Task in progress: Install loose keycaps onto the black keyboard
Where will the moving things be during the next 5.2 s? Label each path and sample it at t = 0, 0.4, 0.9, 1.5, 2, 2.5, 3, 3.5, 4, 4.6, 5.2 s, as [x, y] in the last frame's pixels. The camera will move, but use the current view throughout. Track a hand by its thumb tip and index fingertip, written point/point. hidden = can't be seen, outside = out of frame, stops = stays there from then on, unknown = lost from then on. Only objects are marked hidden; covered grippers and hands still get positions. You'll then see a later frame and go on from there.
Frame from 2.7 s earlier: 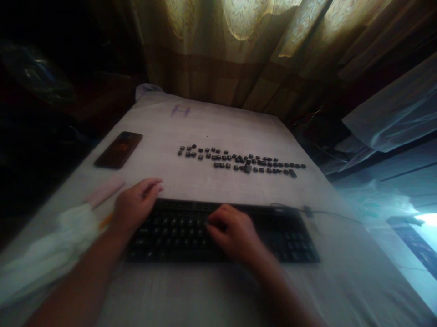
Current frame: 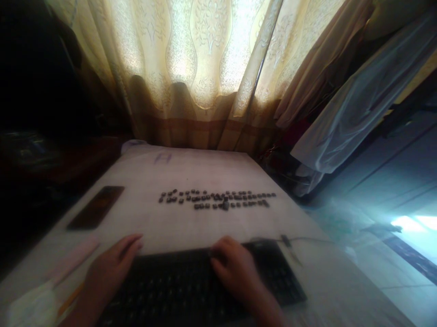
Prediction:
right hand: [218, 260]/[213, 258] [218, 260]/[213, 258] [217, 259]/[212, 256] [207, 279]/[200, 274] [205, 278]/[198, 274] [199, 282]/[190, 267] [197, 284]/[187, 278] [204, 282]/[193, 279] [203, 285]/[194, 281] [203, 278]/[195, 284] [201, 275]/[197, 280]

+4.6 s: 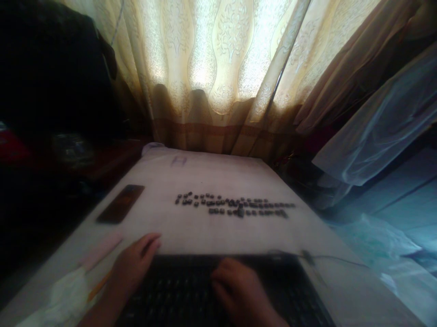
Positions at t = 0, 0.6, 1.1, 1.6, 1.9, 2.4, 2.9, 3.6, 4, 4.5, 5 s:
right hand: [218, 284]/[210, 289] [217, 282]/[213, 286] [218, 281]/[214, 289] [213, 283]/[211, 290] [216, 284]/[214, 288] [238, 218]/[234, 217] [228, 222]/[225, 222] [215, 225]/[211, 223] [236, 238]/[232, 238] [254, 285]/[246, 284] [242, 285]/[235, 285]

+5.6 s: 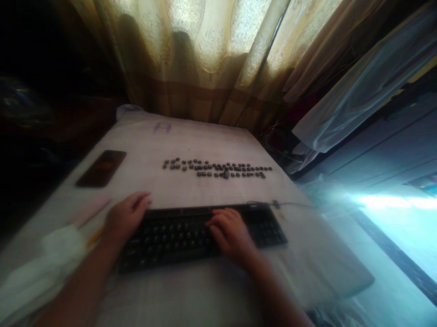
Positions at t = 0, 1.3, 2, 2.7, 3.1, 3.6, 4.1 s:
small black keycap: hidden [194, 222] [194, 224] [203, 222] stops
left hand: [146, 199]/[147, 195] [187, 228]/[191, 222] [190, 229]/[194, 223] [168, 210]/[171, 204] [167, 210]/[170, 203] stops
right hand: [212, 226]/[207, 227] [195, 225]/[193, 223] [200, 229]/[195, 224] [206, 227]/[202, 225] [207, 226]/[204, 228] [204, 224]/[205, 228] [204, 226]/[203, 225]

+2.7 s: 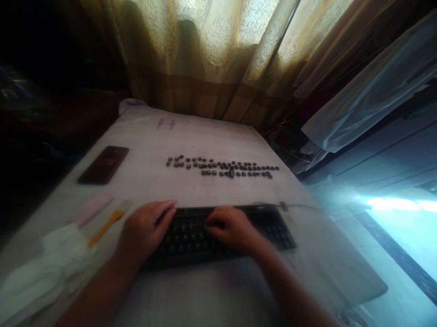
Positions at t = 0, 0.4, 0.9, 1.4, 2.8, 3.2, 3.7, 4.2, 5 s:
wire keycap puller: [284, 206] [284, 206] [284, 206] [284, 206] [284, 206] [284, 207] [267, 196] [222, 210] [213, 217]
left hand: [172, 211]/[175, 204] [171, 210]/[174, 203] [170, 210]/[172, 203] [169, 209]/[171, 202] [157, 205]/[160, 198] [155, 201]/[157, 198] [161, 205]/[163, 199] [160, 204]/[162, 199] [164, 208]/[166, 206]
right hand: [211, 228]/[207, 226] [212, 227]/[209, 230] [209, 225]/[210, 229] [209, 227]/[208, 226] [288, 210]/[285, 207] [288, 215]/[284, 213] [261, 210]/[257, 210] [213, 220]/[210, 218] [207, 222]/[204, 225]

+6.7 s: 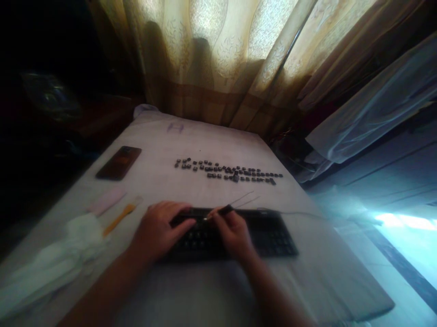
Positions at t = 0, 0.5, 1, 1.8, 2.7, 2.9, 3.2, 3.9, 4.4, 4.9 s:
wire keycap puller: [225, 211] [233, 208] [238, 202] [232, 200] stops
small black keycap: hidden [193, 218] [193, 217] [209, 221] [217, 217] [215, 219] [211, 223] [204, 225] stops
left hand: [190, 218]/[188, 207] [193, 221]/[193, 217] [194, 220]/[194, 216] [198, 223]/[195, 226] [158, 191]/[160, 197] [158, 190]/[160, 196] [157, 188]/[160, 195] [194, 233]/[202, 229] [194, 236]/[203, 233] [199, 236]/[202, 235]
right hand: [214, 214]/[210, 217] [218, 208]/[211, 208] [239, 203]/[240, 207] [210, 224]/[205, 224] [219, 221]/[213, 221] [214, 224]/[213, 218] [214, 228]/[210, 223] [207, 229]/[205, 231] [207, 231]/[203, 231] [209, 228]/[201, 228]

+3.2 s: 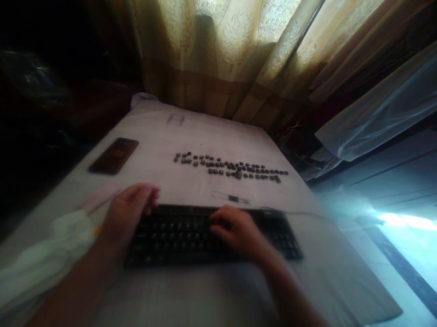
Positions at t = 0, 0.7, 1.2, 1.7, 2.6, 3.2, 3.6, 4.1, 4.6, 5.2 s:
small black keycap: [210, 223] [203, 225] [202, 226] [201, 229] [203, 228] [203, 224] [202, 225] [201, 223] [200, 226] [199, 229]
left hand: [151, 186]/[155, 192] [192, 235]/[201, 231] [192, 238]/[202, 234] [197, 238]/[201, 236] [194, 234]/[200, 234] [188, 223]/[193, 221] [196, 231]/[199, 221] [194, 226]/[200, 217] [196, 230]/[203, 221] [198, 233]/[197, 219]
right hand: [214, 228]/[209, 224] [206, 230]/[203, 232] [206, 232]/[202, 232] [208, 229]/[199, 228] [207, 228]/[200, 227] [207, 229]/[202, 228] [203, 225]/[203, 224] [202, 230]/[200, 224] [206, 229]/[200, 225] [205, 233]/[195, 227]

